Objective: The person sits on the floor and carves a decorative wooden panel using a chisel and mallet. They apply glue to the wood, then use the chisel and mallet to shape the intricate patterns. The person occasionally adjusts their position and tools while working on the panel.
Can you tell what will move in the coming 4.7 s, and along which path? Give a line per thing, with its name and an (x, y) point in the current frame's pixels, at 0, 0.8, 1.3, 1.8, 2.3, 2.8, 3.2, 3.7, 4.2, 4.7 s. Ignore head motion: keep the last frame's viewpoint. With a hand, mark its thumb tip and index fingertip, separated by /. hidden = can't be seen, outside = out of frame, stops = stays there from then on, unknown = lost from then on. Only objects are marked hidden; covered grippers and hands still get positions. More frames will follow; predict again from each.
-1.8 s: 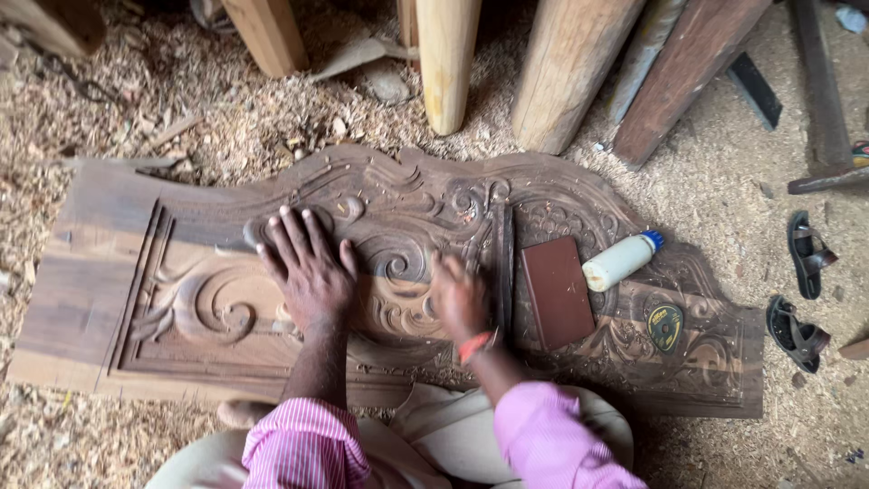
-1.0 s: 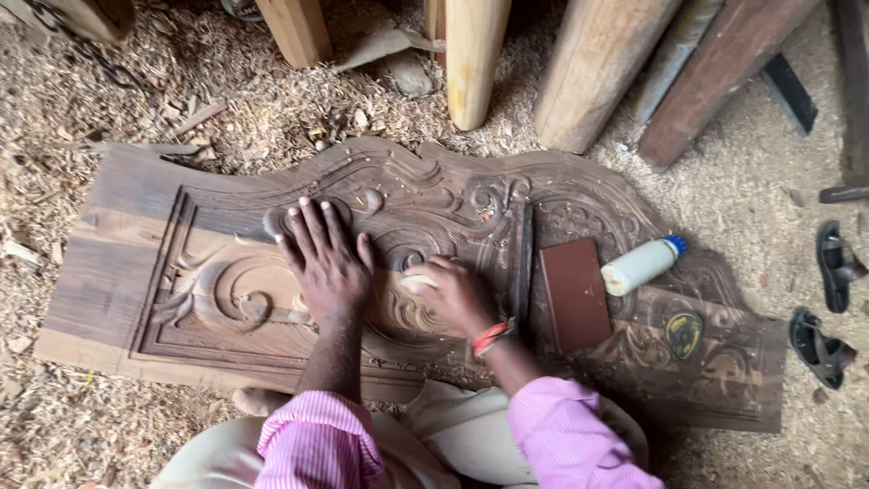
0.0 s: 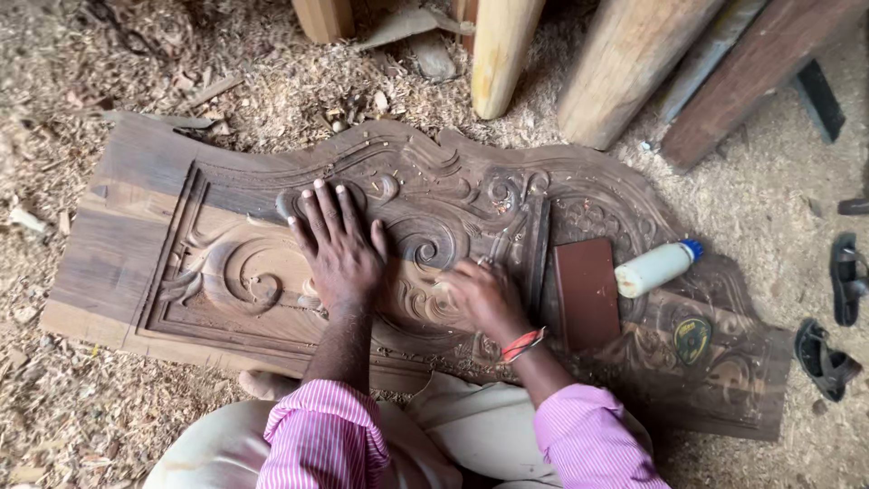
white plastic bottle: (654, 269) (654, 269) (654, 269) (654, 269) (654, 269) (654, 269) (654, 269) (654, 269) (673, 270) (537, 309)
blue bottle cap: (691, 250) (691, 250) (691, 250) (691, 250) (691, 250) (691, 250) (691, 250) (691, 250) (716, 240) (575, 286)
small pale sandpaper piece: (440, 275) (455, 275) (425, 292) (445, 279) (451, 188) (491, 174) (580, 290) (660, 405) stops
left hand: (377, 219)/(336, 184) (377, 220)/(338, 186) (377, 217)/(337, 181) (379, 218)/(338, 181) (375, 216)/(334, 180) (380, 212)/(343, 175) (367, 203)/(327, 164) (373, 230)/(361, 204) (480, 349)/(477, 279) (474, 356)/(477, 270)
right hand: (446, 284)/(432, 271) (418, 289)/(411, 274) (421, 293)/(419, 284) (453, 278)/(445, 264) (420, 208)/(405, 200) (443, 189)/(430, 182) (568, 290)/(568, 268) (646, 278)/(656, 280) (650, 255)/(657, 248) (476, 311)/(490, 279)

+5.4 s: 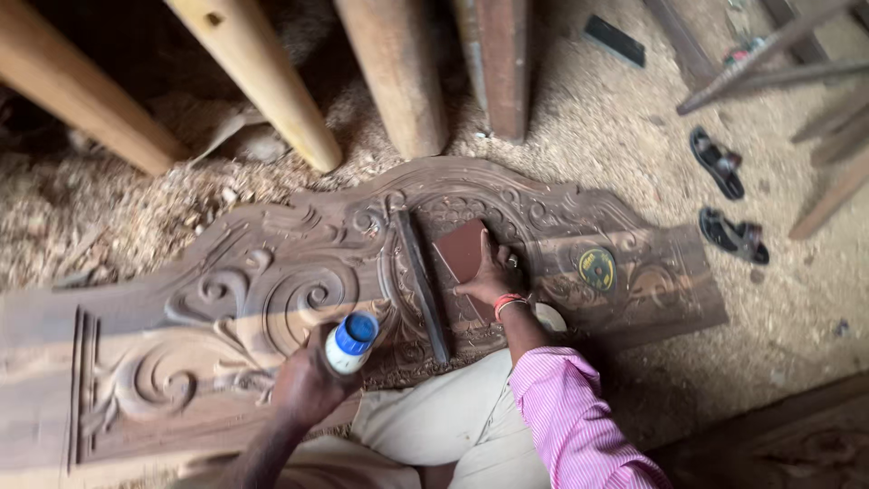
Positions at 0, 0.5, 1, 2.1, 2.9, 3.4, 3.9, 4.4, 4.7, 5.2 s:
white plastic bottle: (345, 350) (348, 356) (349, 380) (352, 390) (346, 392) (350, 378) (368, 392) (353, 361) (350, 356) (349, 355)
blue bottle cap: (357, 331) (361, 337) (362, 369) (367, 371) (443, 317) (485, 288) stops
flat reddish-brown case: (468, 258) (549, 275) (553, 304) stops
dark wooden mallet stick: (421, 285) (421, 285) (421, 285) (421, 285) (421, 285) (448, 269) (466, 295) stops
left hand: (362, 374)/(334, 332) (362, 386)/(336, 341) (380, 401)/(343, 355) (361, 424)/(350, 374) (365, 421)/(349, 369) (362, 411)/(342, 365) (388, 358)/(401, 366) (365, 383)/(339, 355) (358, 391)/(336, 346) (364, 392)/(333, 348)
right hand: (456, 296)/(493, 231) (517, 282)/(556, 251) (360, 360)/(373, 342) (402, 374)/(385, 370) (463, 274)/(467, 253) (463, 279)/(469, 252) (407, 301)/(396, 313) (431, 278)/(400, 286) (426, 280)/(382, 280) (392, 315)/(376, 294)

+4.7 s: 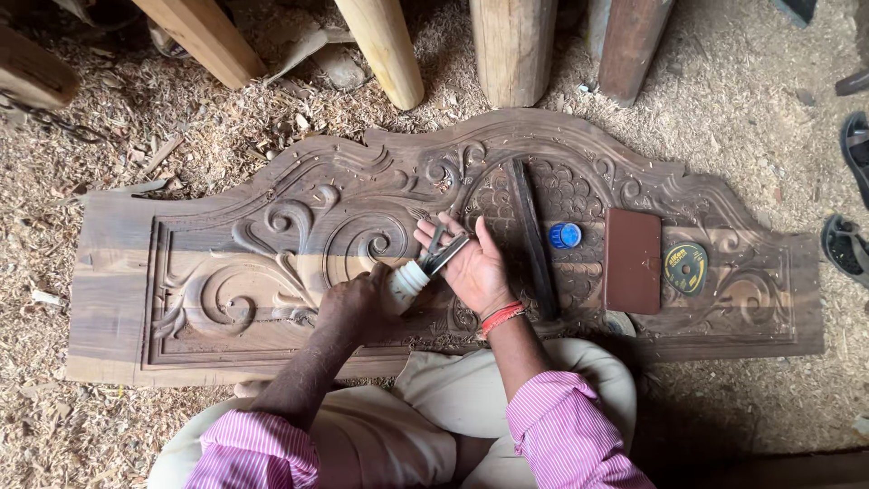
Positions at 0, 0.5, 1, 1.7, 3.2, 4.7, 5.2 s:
white plastic bottle: (401, 288) (401, 287) (396, 300) (394, 314) (387, 311) (386, 314) (431, 349)
bunch of thin metal chisels: (444, 254) (439, 250) (442, 262) (453, 271) (435, 288) (432, 282) (456, 276)
thin metal chisel: hidden hidden hidden (499, 217) (474, 222) stops
flat dark blade with pale band: hidden hidden hidden hidden (446, 275) (496, 204) (496, 204)
left hand: (403, 322)/(383, 274) (410, 324)/(380, 276) (403, 336)/(390, 278) (398, 345)/(400, 284) (378, 345)/(383, 286) (386, 347)/(385, 288) (444, 311)/(461, 327)
right hand: (485, 215)/(436, 210) (445, 249)/(428, 225) (441, 245)/(444, 246) (528, 204)/(522, 206) (470, 264)/(463, 265) (464, 251)/(441, 254) (458, 257)/(444, 262)

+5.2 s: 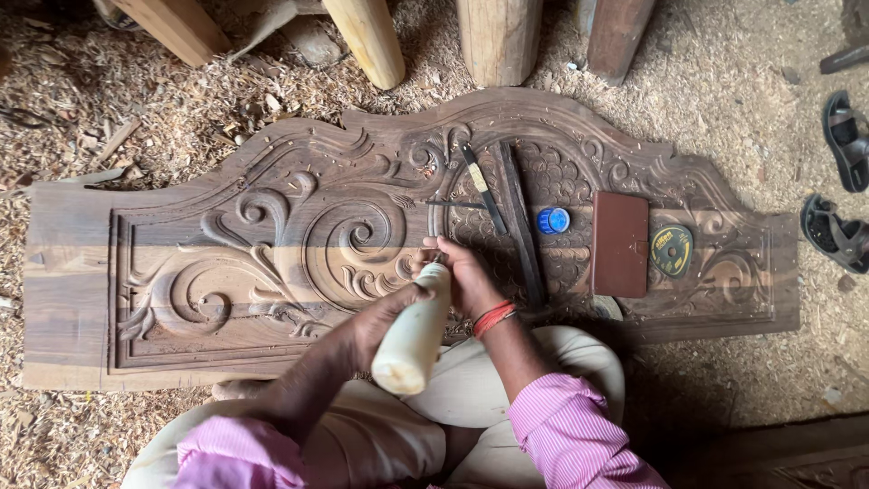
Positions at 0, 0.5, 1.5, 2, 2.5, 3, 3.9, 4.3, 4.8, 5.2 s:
white plastic bottle: (413, 336) (409, 338) (391, 326) (381, 319) (389, 318) (387, 322) (386, 331) (378, 329) (381, 288) (364, 265)
bunch of thin metal chisels: (439, 259) (440, 253) (440, 254) (426, 240) (426, 237) (422, 247) (431, 263) (423, 261) (425, 276) hidden
thin metal chisel: hidden hidden (446, 230) (424, 222) (424, 222) (424, 222) (424, 222) (424, 222) (424, 222) hidden
thin metal chisel: hidden hidden hidden hidden hidden (432, 239) (455, 242) (445, 221) stops
left hand: (427, 298)/(443, 312) (441, 330)/(421, 308) (416, 338)/(395, 289) (408, 328)/(388, 278) (397, 321)/(404, 280) (399, 334)/(400, 287) (399, 343)/(407, 292) (398, 339)/(395, 292) (385, 329)/(362, 298) (361, 340)/(328, 301)
right hand: (441, 238)/(426, 244) (446, 230)/(434, 232) (458, 229)/(432, 227) (482, 234)/(480, 219) (441, 246)/(426, 234) (436, 248)/(438, 227) (477, 218)/(476, 224) (479, 226)/(473, 237) (585, 258)/(576, 250) (627, 269)/(609, 257)

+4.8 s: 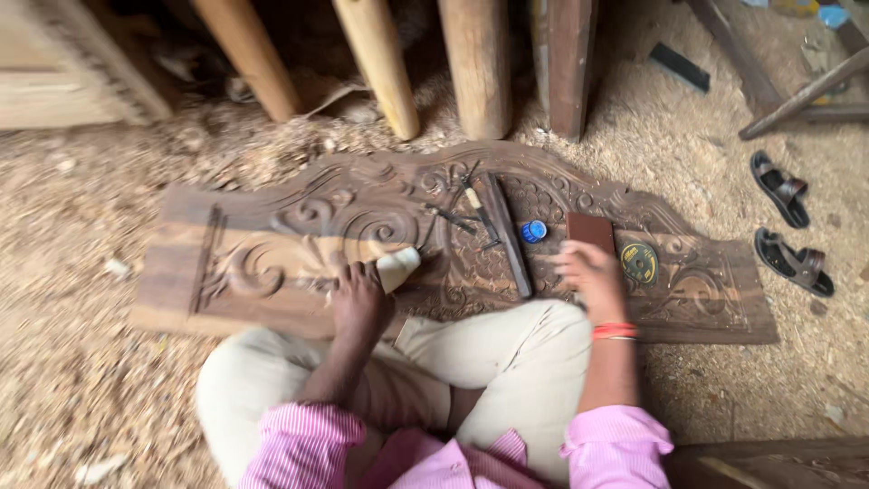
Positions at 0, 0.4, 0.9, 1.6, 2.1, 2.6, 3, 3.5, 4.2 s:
white plastic bottle: (388, 272) (376, 229) (364, 262) stops
left hand: (388, 298)/(371, 267) (368, 269)/(345, 240) (440, 320)/(445, 287) (445, 299)/(448, 290) (400, 346)/(409, 345) (416, 348)/(422, 334) (422, 345)/(427, 331) (422, 347)/(427, 336) (454, 360)/(458, 350)
right hand: (571, 250)/(565, 246) (605, 255)/(592, 247) (556, 244)/(551, 241) (588, 290)/(583, 284) (436, 104)/(429, 108) (332, 24)/(340, 34) (328, 22)/(338, 28) (326, 22)/(339, 25) (307, 41)/(324, 44)

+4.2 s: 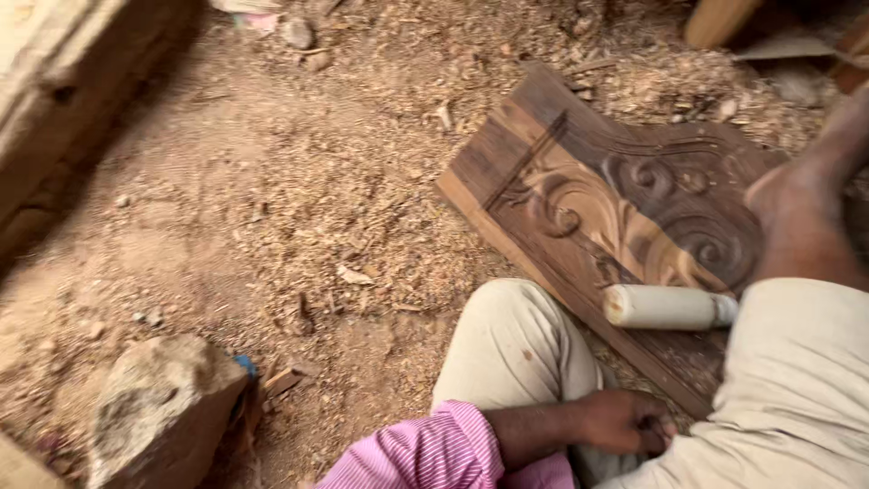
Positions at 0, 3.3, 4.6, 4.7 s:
left hand: (662, 447)/(665, 439) (635, 454)/(655, 446) (421, 284)/(432, 264) (393, 286)/(397, 269)
right hand: outside/(854, 81) outside outside outside

